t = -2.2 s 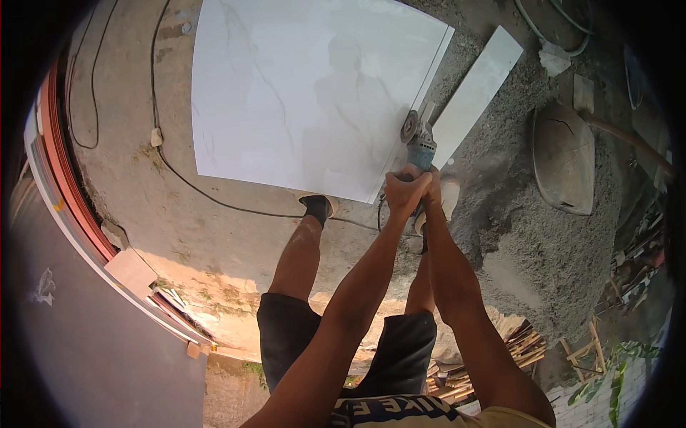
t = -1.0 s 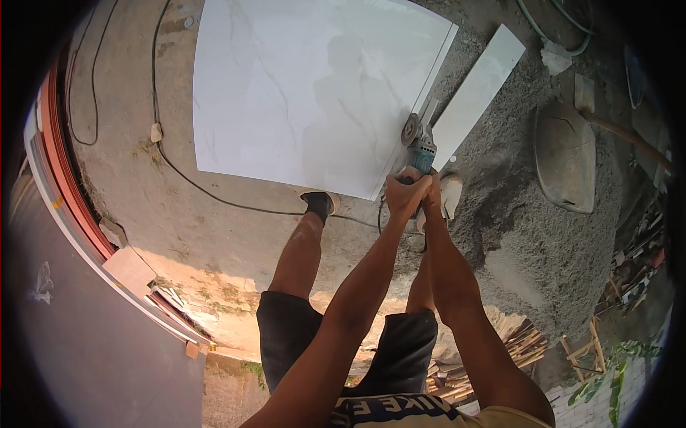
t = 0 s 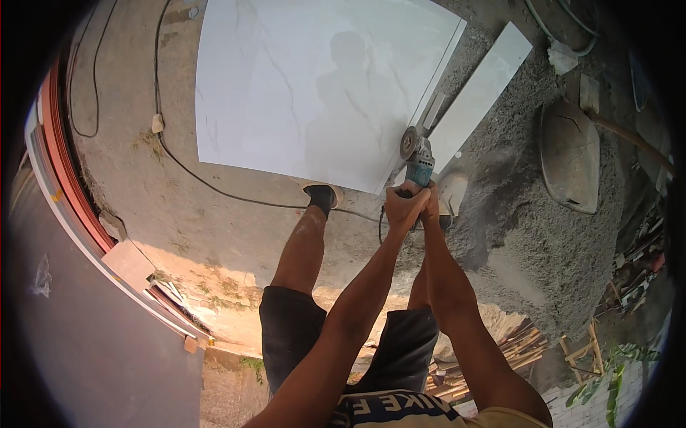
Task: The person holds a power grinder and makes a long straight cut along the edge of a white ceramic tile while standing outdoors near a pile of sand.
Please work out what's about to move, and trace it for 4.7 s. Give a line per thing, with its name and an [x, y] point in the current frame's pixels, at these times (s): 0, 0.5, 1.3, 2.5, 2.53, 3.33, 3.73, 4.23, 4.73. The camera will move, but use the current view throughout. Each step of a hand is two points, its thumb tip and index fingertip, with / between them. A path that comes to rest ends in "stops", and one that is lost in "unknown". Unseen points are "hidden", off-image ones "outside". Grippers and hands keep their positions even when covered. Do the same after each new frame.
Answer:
left hand: [426, 191]/[400, 190] [423, 193]/[397, 193] [426, 188]/[400, 189] [432, 189]/[405, 190] [427, 190]/[401, 190] [419, 196]/[395, 197] [427, 193]/[402, 193] [415, 198]/[390, 199] [414, 199]/[390, 200]

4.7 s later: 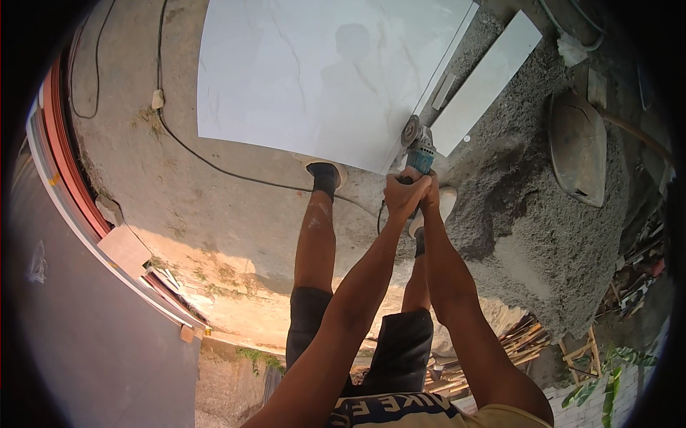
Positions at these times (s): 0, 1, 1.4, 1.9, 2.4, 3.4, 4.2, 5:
teal angle grinder: [420, 152] [421, 155] [416, 159] [416, 161] [414, 163] [411, 171] [410, 179] [404, 188]
left hand: [424, 180]/[399, 181] [427, 182]/[401, 182] [422, 186]/[397, 186] [419, 188]/[394, 188] [419, 189]/[395, 190] [414, 198]/[390, 196] [417, 205]/[394, 204] [408, 214]/[386, 211]
right hand: [423, 168]/[412, 170] [427, 173]/[416, 170] [420, 177]/[411, 173] [420, 178]/[410, 174] [418, 181]/[408, 178] [413, 187]/[404, 185] [415, 197]/[408, 194] [397, 205]/[397, 205]

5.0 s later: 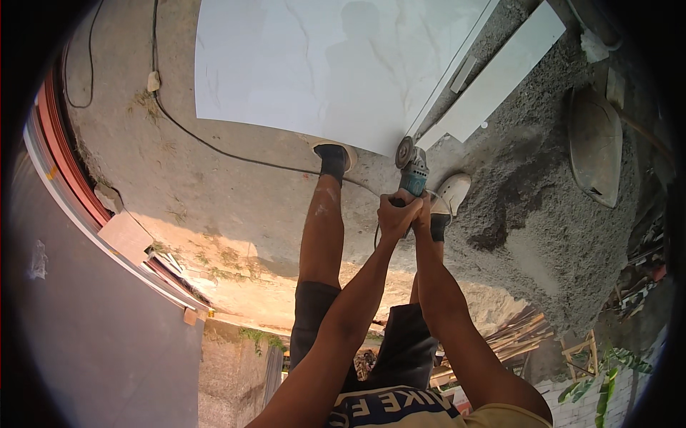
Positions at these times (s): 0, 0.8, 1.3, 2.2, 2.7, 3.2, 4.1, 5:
right hand: [406, 191]/[405, 191] [402, 194]/[400, 192] [424, 188]/[411, 184] [416, 185]/[403, 183] [416, 188]/[408, 186] [420, 192]/[410, 186] [419, 199]/[407, 195] [403, 183]/[402, 181]

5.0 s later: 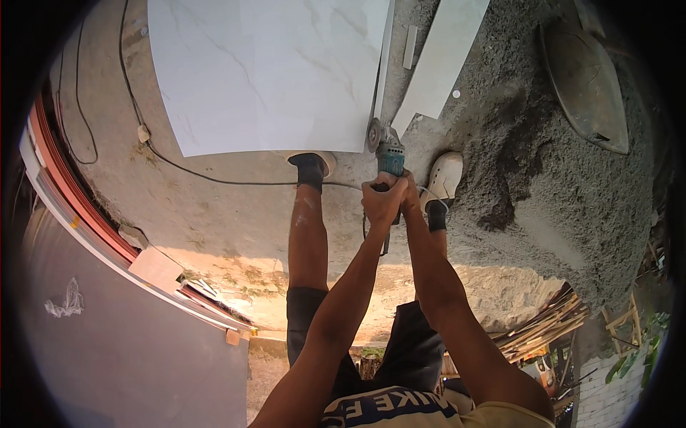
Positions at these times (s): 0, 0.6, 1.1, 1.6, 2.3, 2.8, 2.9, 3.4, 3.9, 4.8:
teal angle grinder: [389, 155] [390, 162] [390, 162] [387, 166] [387, 166] [385, 166] [385, 167] [384, 171] [387, 166] [420, 173]
left hand: [403, 181]/[378, 184] [400, 189]/[376, 192] [402, 189]/[379, 192] [399, 192]/[376, 194] [400, 192]/[376, 194] [398, 192]/[375, 195] [398, 192]/[375, 195] [396, 195]/[374, 198] [397, 192]/[375, 196] [436, 192]/[404, 192]
right hand: [385, 175]/[386, 172] [392, 181]/[385, 179] [389, 184]/[390, 181] [389, 185]/[389, 182] [386, 187]/[387, 184] [386, 187]/[388, 183] [384, 187]/[386, 184] [382, 191]/[385, 185] [389, 183]/[383, 185] [393, 187]/[398, 185]

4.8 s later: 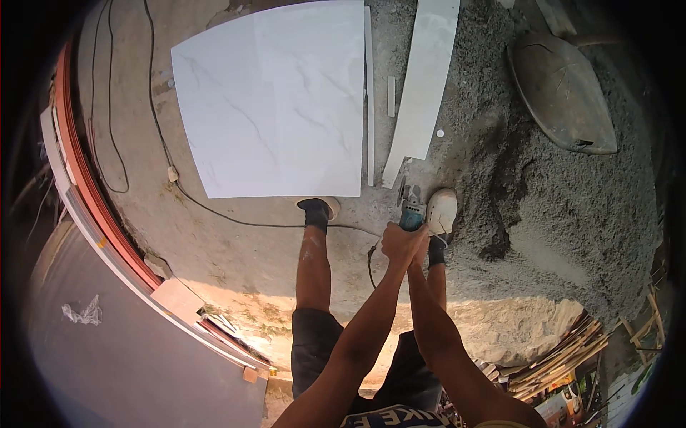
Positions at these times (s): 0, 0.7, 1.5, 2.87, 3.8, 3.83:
teal angle grinder: [412, 212] [414, 197] [432, 190] [460, 134] [468, 132] [467, 132]
left hand: [425, 227]/[398, 230] [429, 215]/[401, 218] [414, 221]/[386, 213] [391, 224]/[387, 222] [386, 217]/[386, 218] [386, 218]/[386, 219]
right hand: [388, 226]/[393, 224] [391, 214]/[397, 210] [419, 197]/[421, 196] [456, 137]/[459, 139] [462, 137]/[476, 140] [462, 138]/[475, 139]

